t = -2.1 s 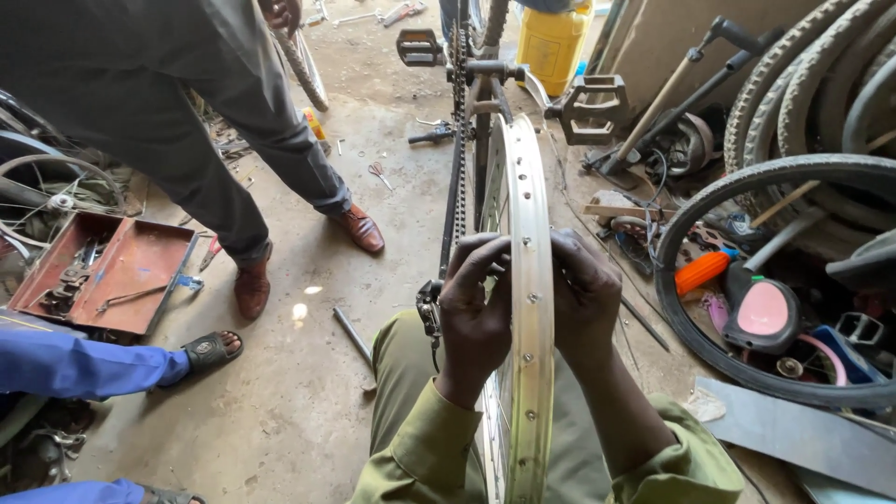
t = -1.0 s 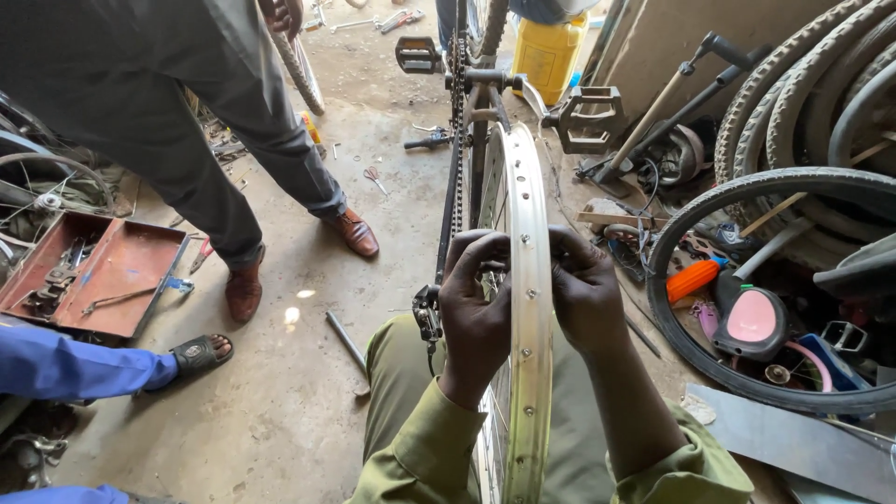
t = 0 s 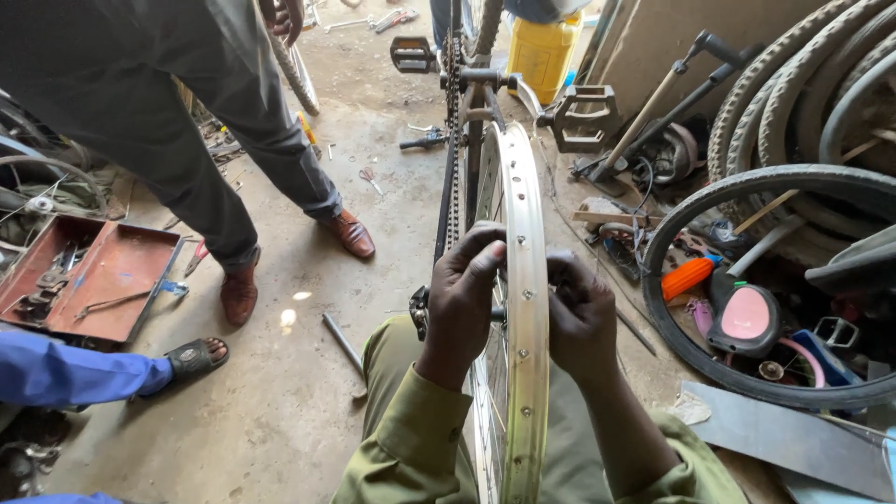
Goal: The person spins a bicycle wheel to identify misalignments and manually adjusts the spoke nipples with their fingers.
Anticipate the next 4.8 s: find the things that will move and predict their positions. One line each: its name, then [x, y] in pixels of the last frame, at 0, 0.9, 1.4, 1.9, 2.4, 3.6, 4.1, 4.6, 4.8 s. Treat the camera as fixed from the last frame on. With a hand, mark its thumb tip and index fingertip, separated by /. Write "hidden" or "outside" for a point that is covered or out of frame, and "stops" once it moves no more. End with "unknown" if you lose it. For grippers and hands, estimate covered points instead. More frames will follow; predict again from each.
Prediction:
left hand: [499, 246]/[519, 234] [521, 258]/[529, 243] [528, 284]/[528, 265] [532, 300]/[532, 272] [521, 282]/[538, 292] [520, 290]/[515, 269] [525, 282]/[517, 255] [517, 274]/[518, 257] [500, 270]/[511, 255]
right hand: [533, 293]/[526, 276] [547, 298]/[546, 293] [550, 292]/[548, 288] [558, 291]/[555, 280] [562, 289]/[553, 275] [528, 288]/[530, 276] [526, 280]/[528, 266] [526, 293]/[532, 269] [527, 299]/[538, 269]

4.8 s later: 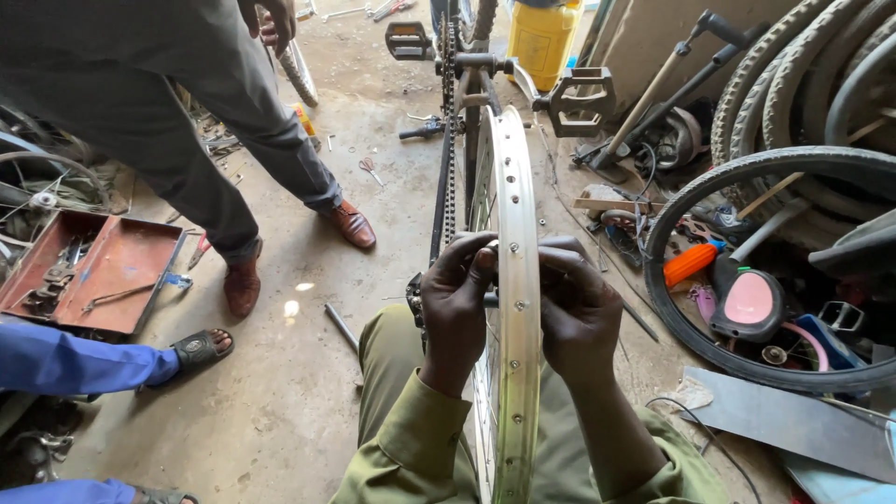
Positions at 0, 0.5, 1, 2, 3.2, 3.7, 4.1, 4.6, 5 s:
small round metal spoke key: hidden [502, 258] [503, 260] [499, 262] [502, 287] hidden hidden hidden [498, 276]
left hand: [496, 252]/[507, 237] [487, 248]/[523, 270] [488, 261]/[523, 283] [482, 254]/[517, 259] [507, 240]/[523, 260] [496, 248]/[525, 258] [504, 250]/[524, 257] [492, 248]/[525, 258] [491, 247]/[521, 263]
right hand: [524, 281]/[534, 251] [507, 273]/[523, 256] [503, 269]/[522, 257] [492, 259]/[510, 256] [502, 296]/[509, 261] [494, 273]/[510, 282] [500, 310]/[517, 293] [483, 280]/[506, 291] [490, 305]/[501, 287]

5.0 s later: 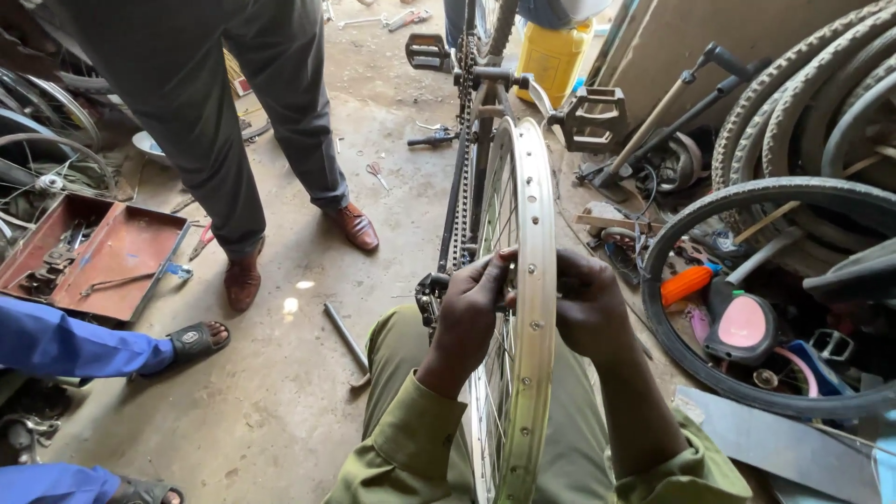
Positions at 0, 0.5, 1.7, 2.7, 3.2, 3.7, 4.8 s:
small round metal spoke key: [510, 277] hidden [567, 263] [565, 254] [565, 263] [559, 240] [557, 261]
left hand: [503, 250]/[531, 267] [515, 274]/[512, 248] [534, 264]/[542, 255] [529, 296]/[544, 284] [533, 282]/[535, 252] [535, 249]/[529, 225] [529, 256]/[537, 245]
right hand: [502, 304]/[514, 287] [529, 296]/[535, 286] [570, 273]/[566, 271] [564, 270]/[554, 253] [551, 283]/[556, 269] [546, 259]/[566, 225] [536, 295]/[557, 257]

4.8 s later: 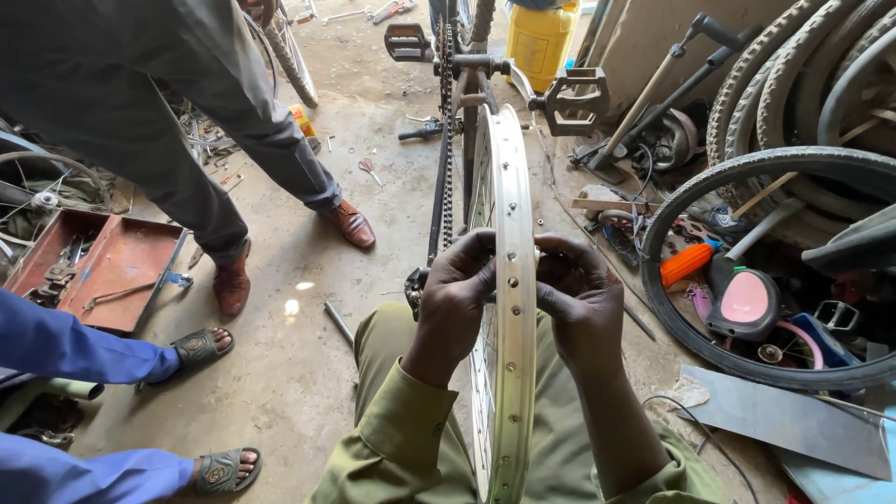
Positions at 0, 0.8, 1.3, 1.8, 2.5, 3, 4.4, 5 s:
small round metal spoke key: [539, 255] hidden hidden [489, 231] [493, 258] hidden [497, 304] [489, 313]
left hand: [507, 252]/[516, 240] [495, 243]/[503, 219] [502, 243]/[501, 222] [490, 232]/[497, 215] [473, 231]/[522, 252] [478, 262]/[506, 320] [491, 290]/[505, 307] [488, 279]/[511, 303]
right hand: [520, 291]/[540, 250] [507, 242]/[519, 220] [517, 238]/[511, 226] [517, 244]/[519, 225] [517, 283]/[515, 253] [493, 317]/[500, 282] [469, 345]/[480, 293] [490, 330]/[498, 318]

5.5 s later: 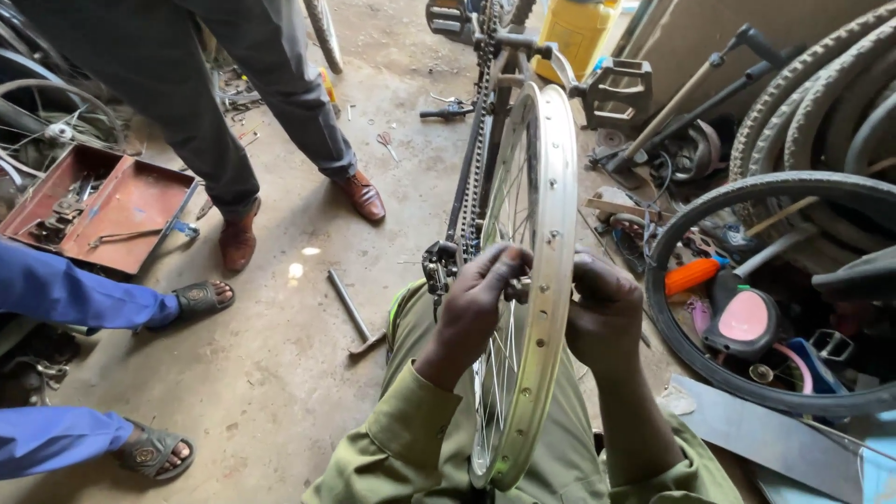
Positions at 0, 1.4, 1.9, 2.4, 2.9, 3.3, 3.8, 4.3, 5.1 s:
silver spoked bicycle wheel: [531, 286] [523, 289] [523, 293] [523, 294] [530, 289] [514, 289] [502, 287] [511, 296] [522, 290]
small round metal spoke key: [518, 287] [512, 299] [511, 293] [511, 299] [516, 293] [504, 298] [537, 320] [565, 339] [583, 302]
left hand: [517, 249]/[540, 270] [498, 276]/[523, 279] [495, 274]/[520, 278] [498, 287]/[527, 286] [497, 281]/[521, 281] [489, 272]/[522, 276] [486, 276]/[508, 285] [523, 360]/[518, 347] [539, 319]/[562, 290]
right hand: [514, 289]/[533, 281] [503, 301]/[521, 298] [509, 300]/[536, 314] [507, 296]/[525, 298] [508, 302]/[528, 304] [499, 287]/[520, 300] [487, 327]/[503, 299] [555, 356]/[559, 337] [584, 309]/[584, 309]

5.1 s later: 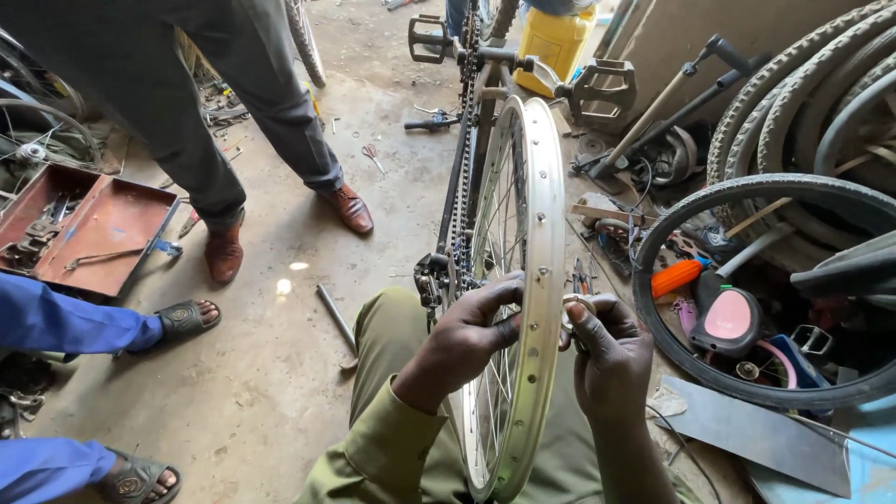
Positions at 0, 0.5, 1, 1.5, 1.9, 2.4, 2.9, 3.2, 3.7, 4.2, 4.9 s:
silver spoked bicycle wheel: [518, 295] [522, 293] [525, 303] [521, 316] [531, 326] [530, 326] [529, 317] [531, 326] [523, 305] [527, 292] [532, 267]
small round metal spoke key: [575, 307] [575, 269] [571, 333] [556, 362] [549, 366] [548, 364] [547, 362] [546, 361] [545, 359] [562, 261] [561, 251]
left hand: [535, 322]/[555, 294] [539, 282]/[554, 283] [476, 371]/[503, 395] [472, 425]/[484, 384] [556, 448]/[509, 367] [496, 449]/[512, 385] [496, 439]/[492, 391] [551, 424]/[508, 334] [532, 449]/[516, 361] [529, 259]/[530, 226] [533, 256]/[548, 249]
right hand: [577, 313]/[577, 313] [573, 276]/[575, 278] [586, 338]/[579, 332] [564, 362]/[556, 360] [552, 367]/[544, 366] [550, 367]/[541, 365] [554, 370]/[546, 367] [553, 371]/[546, 368] [546, 364]/[539, 361] [563, 276]/[563, 273] [558, 270]/[552, 269]

